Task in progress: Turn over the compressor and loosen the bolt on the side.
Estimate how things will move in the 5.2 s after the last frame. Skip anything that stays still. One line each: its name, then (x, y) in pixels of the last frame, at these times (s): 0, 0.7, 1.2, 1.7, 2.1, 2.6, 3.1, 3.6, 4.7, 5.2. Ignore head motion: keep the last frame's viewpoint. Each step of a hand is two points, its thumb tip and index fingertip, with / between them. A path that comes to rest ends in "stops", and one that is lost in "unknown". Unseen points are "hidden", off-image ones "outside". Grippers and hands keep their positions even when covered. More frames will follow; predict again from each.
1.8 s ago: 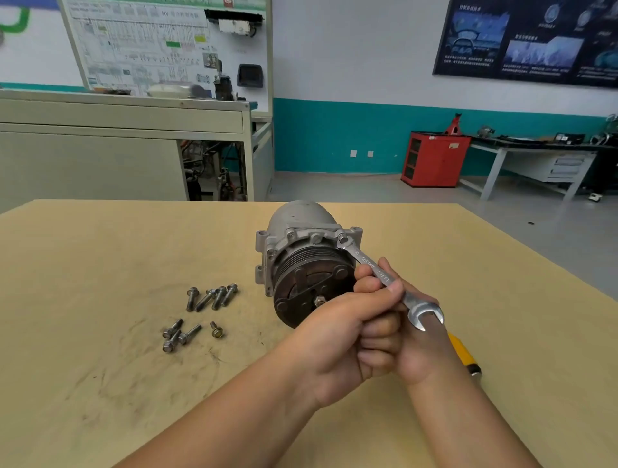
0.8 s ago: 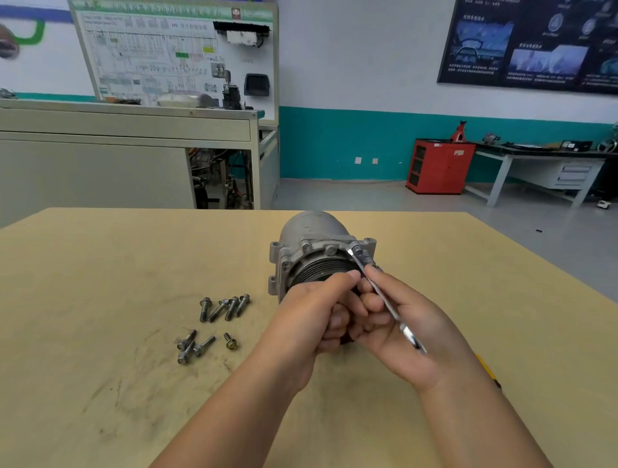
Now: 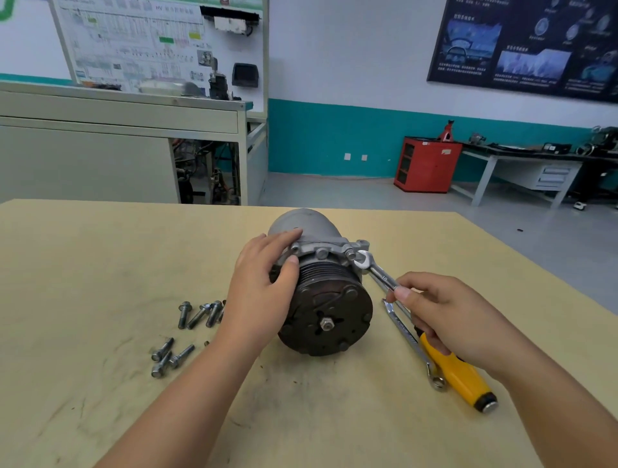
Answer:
silver open-end wrench: (401, 292) (394, 277) (393, 279) (394, 279) (394, 278) (399, 266) (391, 230) (353, 180) (432, 248) (385, 330)
left hand: (292, 253)/(304, 225) (287, 256)/(302, 226) (286, 256)/(303, 226) (286, 256)/(303, 226) (286, 256)/(303, 225) (288, 255)/(309, 226) (289, 255)/(306, 226) (365, 226)/(358, 231) (327, 243)/(342, 237) (400, 326)/(387, 385)
right hand: (394, 286)/(387, 308) (386, 273)/(390, 300) (390, 277)/(394, 303) (390, 278)/(395, 302) (387, 278)/(392, 299) (387, 263)/(399, 284) (368, 229)/(402, 221) (338, 192)/(335, 206) (411, 241)/(427, 274) (362, 291)/(363, 325)

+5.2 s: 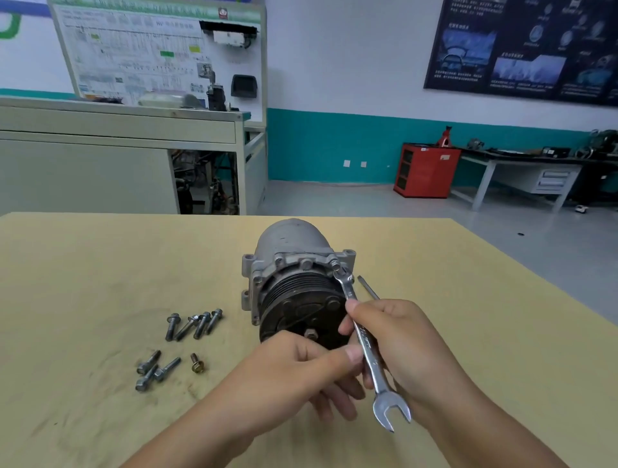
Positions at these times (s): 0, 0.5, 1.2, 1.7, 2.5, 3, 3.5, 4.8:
silver open-end wrench: (365, 343) (349, 331) (347, 326) (351, 333) (367, 332) (368, 334) (376, 327) (387, 318)
left hand: (377, 339)/(366, 399) (365, 353)/(362, 399) (360, 338)/(374, 379) (366, 336)/(384, 384) (395, 346)/(412, 383) (397, 352)/(399, 392) (405, 348)/(411, 384) (415, 328)/(425, 379)
right hand: (345, 302)/(345, 337) (334, 292)/(330, 322) (331, 289)/(323, 320) (343, 305)/(322, 322) (343, 302)/(339, 328) (345, 304)/(339, 330) (348, 304)/(347, 329) (352, 297)/(362, 329)

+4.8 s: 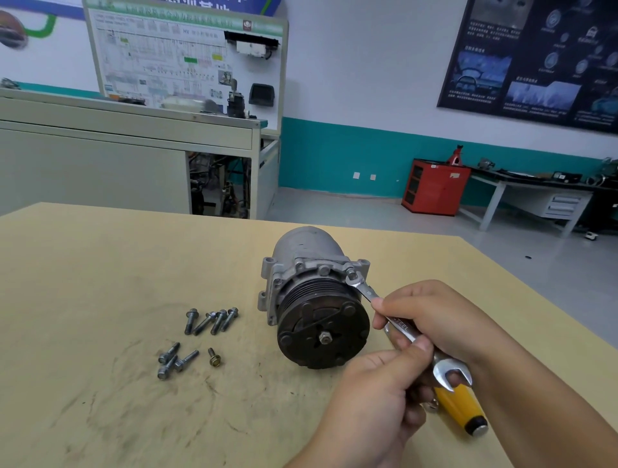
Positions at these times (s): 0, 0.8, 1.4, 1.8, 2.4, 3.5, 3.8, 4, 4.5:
silver open-end wrench: (401, 325) (414, 315) (412, 314) (414, 315) (414, 316) (400, 308) (395, 314) (385, 319) (370, 324)
left hand: (427, 335)/(436, 382) (445, 323)/(455, 345) (441, 323)/(458, 362) (445, 323)/(461, 364) (445, 323)/(459, 367) (431, 319)/(447, 340) (408, 301)/(438, 342) (400, 301)/(421, 347) (377, 317)/(403, 354)
right hand: (367, 304)/(376, 333) (372, 296)/(382, 326) (372, 298)/(383, 329) (373, 299)/(384, 330) (373, 297)/(383, 329) (382, 292)/(365, 312) (368, 296)/(364, 309) (360, 296)/(375, 315) (361, 299)/(343, 314)

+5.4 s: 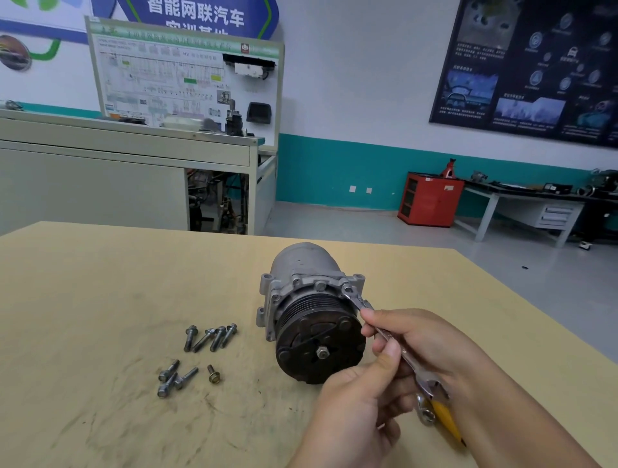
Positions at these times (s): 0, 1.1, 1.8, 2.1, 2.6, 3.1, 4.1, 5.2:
silver open-end wrench: (390, 338) (402, 337) (387, 368) (387, 351) (398, 349) (390, 348) (380, 349) (380, 347)
left hand: (400, 334)/(413, 379) (408, 349)/(421, 377) (377, 322)/(356, 351) (370, 313)/(360, 321) (387, 326)/(402, 355) (382, 326)/(398, 353) (380, 334)/(386, 370) (376, 336)/(395, 343)
right hand: (355, 315)/(364, 341) (380, 319)/(369, 340) (366, 339)/(373, 371) (405, 391)/(382, 416) (407, 366)/(417, 403) (387, 376)/(399, 398) (376, 380)/(380, 390) (382, 367)/(390, 388)

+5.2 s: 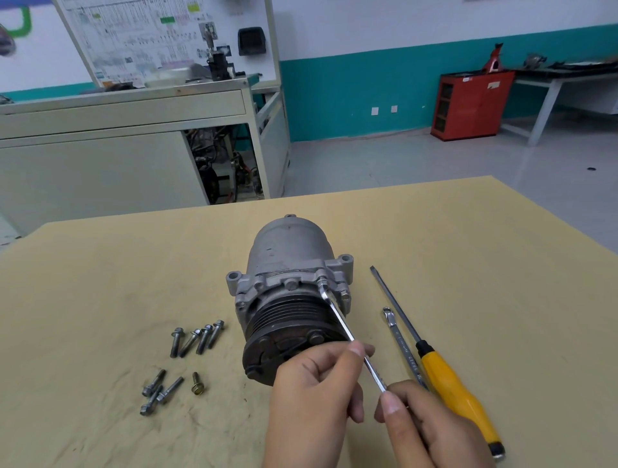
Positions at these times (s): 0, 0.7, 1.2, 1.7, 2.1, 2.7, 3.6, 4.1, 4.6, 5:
silver open-end wrench: (365, 359) (362, 354) (368, 358) (367, 367) (375, 363) (374, 354) (382, 363) hidden hidden hidden
left hand: (360, 344)/(383, 356) (357, 333)/(384, 364) (377, 345)/(396, 370) (370, 337)/(395, 368) (372, 332)/(400, 362) (368, 327)/(401, 353) (364, 323)/(389, 359) unknown
right hand: (369, 381)/(377, 415) (363, 369)/(376, 349) (359, 396)/(363, 432) (357, 362)/(342, 394) (365, 366)/(343, 396) (377, 355)/(321, 370) outside/(394, 412) unknown

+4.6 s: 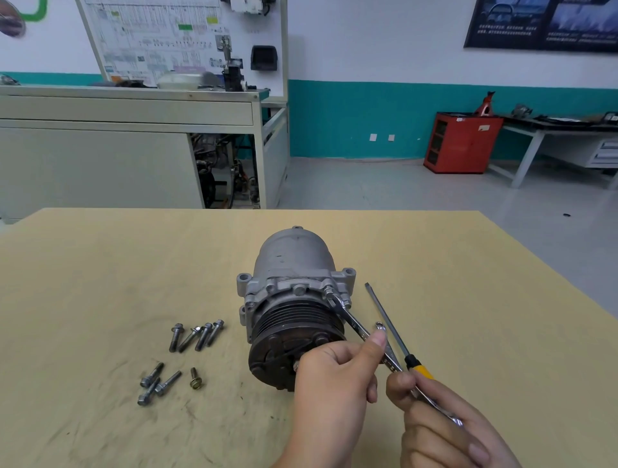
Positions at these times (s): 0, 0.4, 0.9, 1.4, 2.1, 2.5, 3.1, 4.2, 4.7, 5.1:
silver open-end wrench: hidden hidden (403, 328) (394, 313) (394, 308) (405, 298) (436, 269) (393, 270) (256, 290) (242, 285)
compressor housing bolt: (328, 290) (328, 290) (328, 290) (328, 290) (328, 290) (328, 290) (328, 290) (330, 292) (321, 287) (309, 280)

